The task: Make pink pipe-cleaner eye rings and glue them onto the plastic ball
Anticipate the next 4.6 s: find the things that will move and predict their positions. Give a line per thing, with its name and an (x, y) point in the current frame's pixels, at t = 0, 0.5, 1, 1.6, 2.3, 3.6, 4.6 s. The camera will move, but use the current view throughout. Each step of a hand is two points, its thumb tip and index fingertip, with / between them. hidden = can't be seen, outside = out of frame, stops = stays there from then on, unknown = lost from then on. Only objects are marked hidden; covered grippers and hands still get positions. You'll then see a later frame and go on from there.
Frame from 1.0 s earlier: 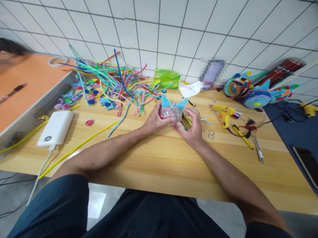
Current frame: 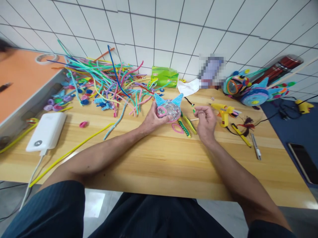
pink pipe-cleaner ring: (177, 128) (183, 125) (190, 121) (195, 115) (178, 114) stops
right hand: (197, 111)/(193, 109) (174, 128)/(178, 130) (188, 121)/(184, 121) (197, 107)/(196, 112) (181, 109)/(182, 112) (184, 108)/(185, 113) (182, 115)/(184, 113)

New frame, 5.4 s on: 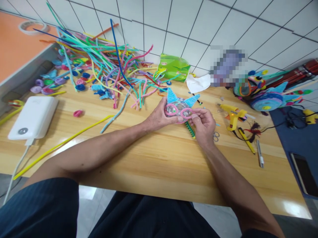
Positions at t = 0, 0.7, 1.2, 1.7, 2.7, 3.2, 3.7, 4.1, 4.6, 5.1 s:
pink pipe-cleaner ring: (187, 113) (186, 114) (188, 113) (187, 114) (185, 114) (181, 114) (180, 115) (183, 116) stops
left hand: (184, 119)/(176, 102) (185, 122)/(176, 102) (183, 119)/(175, 101) (183, 117)/(174, 102) (182, 116)/(173, 100) (177, 115)/(172, 99) (175, 116)/(171, 100) (182, 119)/(173, 100) stops

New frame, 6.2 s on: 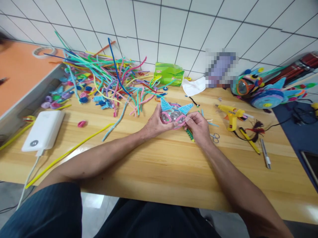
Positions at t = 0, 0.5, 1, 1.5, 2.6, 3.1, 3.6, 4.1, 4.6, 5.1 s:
yellow hot glue gun: (232, 113) (232, 113) (232, 113) (232, 113) (234, 114) (239, 107) (211, 127) (207, 127) stops
right hand: (183, 117)/(186, 120) (184, 117)/(187, 120) (183, 117)/(187, 120) (183, 117)/(186, 119) (226, 120)/(236, 120) (227, 112)/(226, 113) (199, 132)/(198, 128) stops

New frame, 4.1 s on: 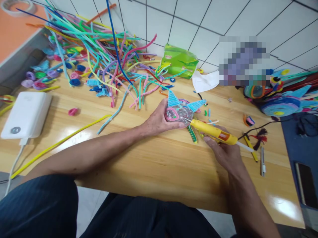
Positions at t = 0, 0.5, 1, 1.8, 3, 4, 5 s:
yellow hot glue gun: (215, 133) (215, 133) (216, 132) (216, 132) (215, 132) (216, 131) (242, 114)
right hand: (203, 136)/(202, 133) (203, 136)/(201, 133) (204, 135)/(202, 133) (203, 135)/(202, 133) (203, 135)/(202, 132) (203, 134)/(203, 132) (232, 114)/(235, 117)

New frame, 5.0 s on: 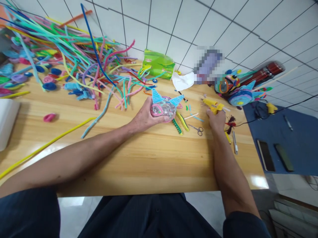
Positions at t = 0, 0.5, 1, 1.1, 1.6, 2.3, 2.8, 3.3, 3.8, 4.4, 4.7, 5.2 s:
pink pipe-cleaner ring: hidden hidden hidden (189, 106) (175, 113) (174, 114) stops
right hand: (208, 107)/(211, 110) (186, 108)/(185, 109) (183, 105)/(183, 108) (189, 105)/(190, 107) (178, 110)/(179, 113) (176, 111)/(178, 114) (176, 112)/(177, 114) stops

